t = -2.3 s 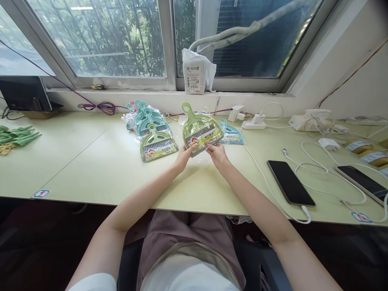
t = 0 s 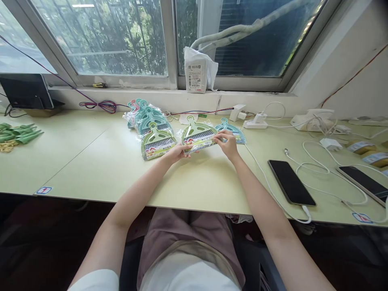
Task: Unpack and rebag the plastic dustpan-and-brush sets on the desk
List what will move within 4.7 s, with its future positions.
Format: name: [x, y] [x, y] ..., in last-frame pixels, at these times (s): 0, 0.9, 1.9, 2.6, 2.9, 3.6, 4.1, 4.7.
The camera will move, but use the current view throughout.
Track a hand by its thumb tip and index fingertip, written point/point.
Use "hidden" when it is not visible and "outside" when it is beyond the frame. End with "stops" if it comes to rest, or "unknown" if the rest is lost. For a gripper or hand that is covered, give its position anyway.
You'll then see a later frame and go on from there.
green dustpan-and-brush set in clear bag: [198, 136] [197, 135] [198, 135] [202, 133] [202, 131] stops
left hand: [193, 147]/[195, 146] [193, 145]/[193, 147] [193, 146]/[194, 146] [194, 145]/[196, 146] [184, 135]/[197, 141] [195, 143]/[184, 123] [188, 136]/[186, 135] [187, 138]/[186, 134]
right hand: [213, 137]/[212, 139] [213, 141]/[213, 137] [213, 137]/[212, 139] [213, 140]/[212, 137] [213, 138]/[215, 135] [213, 137]/[215, 135] [210, 139]/[210, 135] [203, 141]/[217, 128]

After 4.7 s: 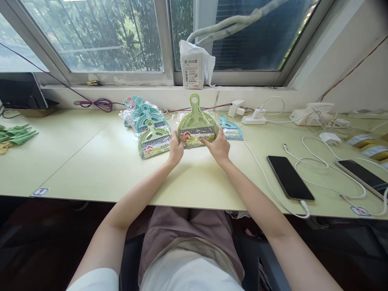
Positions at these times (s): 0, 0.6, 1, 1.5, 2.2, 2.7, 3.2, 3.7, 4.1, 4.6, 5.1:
left hand: [185, 136]/[183, 132] [196, 142]/[180, 130] [193, 141]/[179, 132] [193, 140]/[180, 132] [192, 140]/[179, 131] [192, 139]/[179, 131] [191, 139]/[179, 131] [191, 138]/[179, 131] [191, 139]/[179, 131] [196, 142]/[175, 129] [193, 139]/[175, 129]
right hand: [200, 138]/[215, 124] [199, 138]/[214, 126] [199, 137]/[214, 126] [201, 136]/[214, 126] [207, 137]/[214, 125] [209, 137]/[213, 126] [211, 136]/[211, 124] [213, 134]/[211, 121] [203, 134]/[213, 124] stops

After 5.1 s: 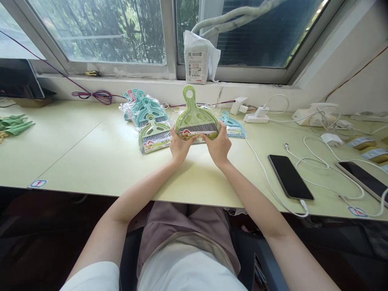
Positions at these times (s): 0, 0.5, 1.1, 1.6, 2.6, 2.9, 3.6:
left hand: [195, 135]/[177, 125] [193, 133]/[180, 123] [190, 131]/[185, 124] [186, 131]/[186, 122] [187, 131]/[188, 127] [187, 131]/[187, 129] [187, 132]/[186, 130]
right hand: [204, 133]/[218, 121] [205, 131]/[219, 120] [206, 130]/[221, 120] [206, 129]/[221, 121] [213, 129]/[219, 119] [216, 129]/[215, 119] [216, 126]/[212, 123]

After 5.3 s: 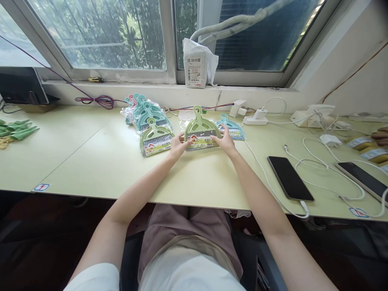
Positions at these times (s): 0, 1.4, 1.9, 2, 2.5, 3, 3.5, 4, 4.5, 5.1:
right hand: [211, 137]/[219, 124] [198, 140]/[218, 125] [199, 140]/[218, 124] [199, 140]/[218, 124] [201, 140]/[220, 124] [201, 140]/[221, 124] [202, 139]/[221, 122] [205, 137]/[218, 121] [217, 134]/[219, 119] [215, 132]/[216, 138]

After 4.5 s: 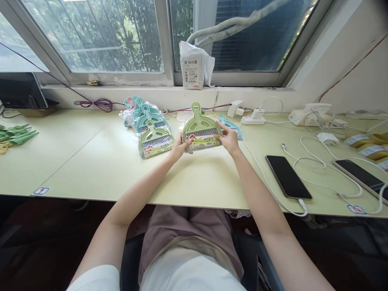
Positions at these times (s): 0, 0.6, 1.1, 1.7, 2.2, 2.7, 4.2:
green dustpan-and-brush set in clear bag: [201, 131] [199, 134] [228, 130] [226, 132] stops
left hand: [193, 141]/[189, 133] [191, 140]/[189, 136] [194, 139]/[197, 140] [196, 141]/[201, 146] [196, 142]/[202, 147] stops
right hand: [215, 135]/[217, 120] [213, 132]/[215, 138] [245, 135]/[242, 136] [240, 136]/[244, 133] [224, 135]/[225, 137] [219, 139]/[218, 139] [218, 142]/[213, 137]

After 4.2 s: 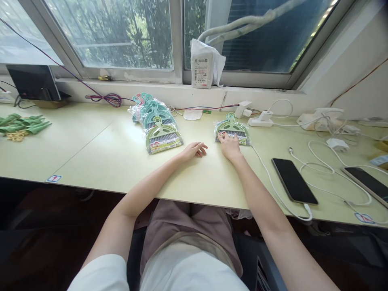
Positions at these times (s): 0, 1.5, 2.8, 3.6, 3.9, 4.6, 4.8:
right hand: [224, 141]/[218, 136] [232, 138]/[229, 122] [228, 142]/[223, 130] [294, 172]/[331, 164] [279, 172]/[312, 161] [277, 170]/[308, 160] [277, 171]/[305, 165]

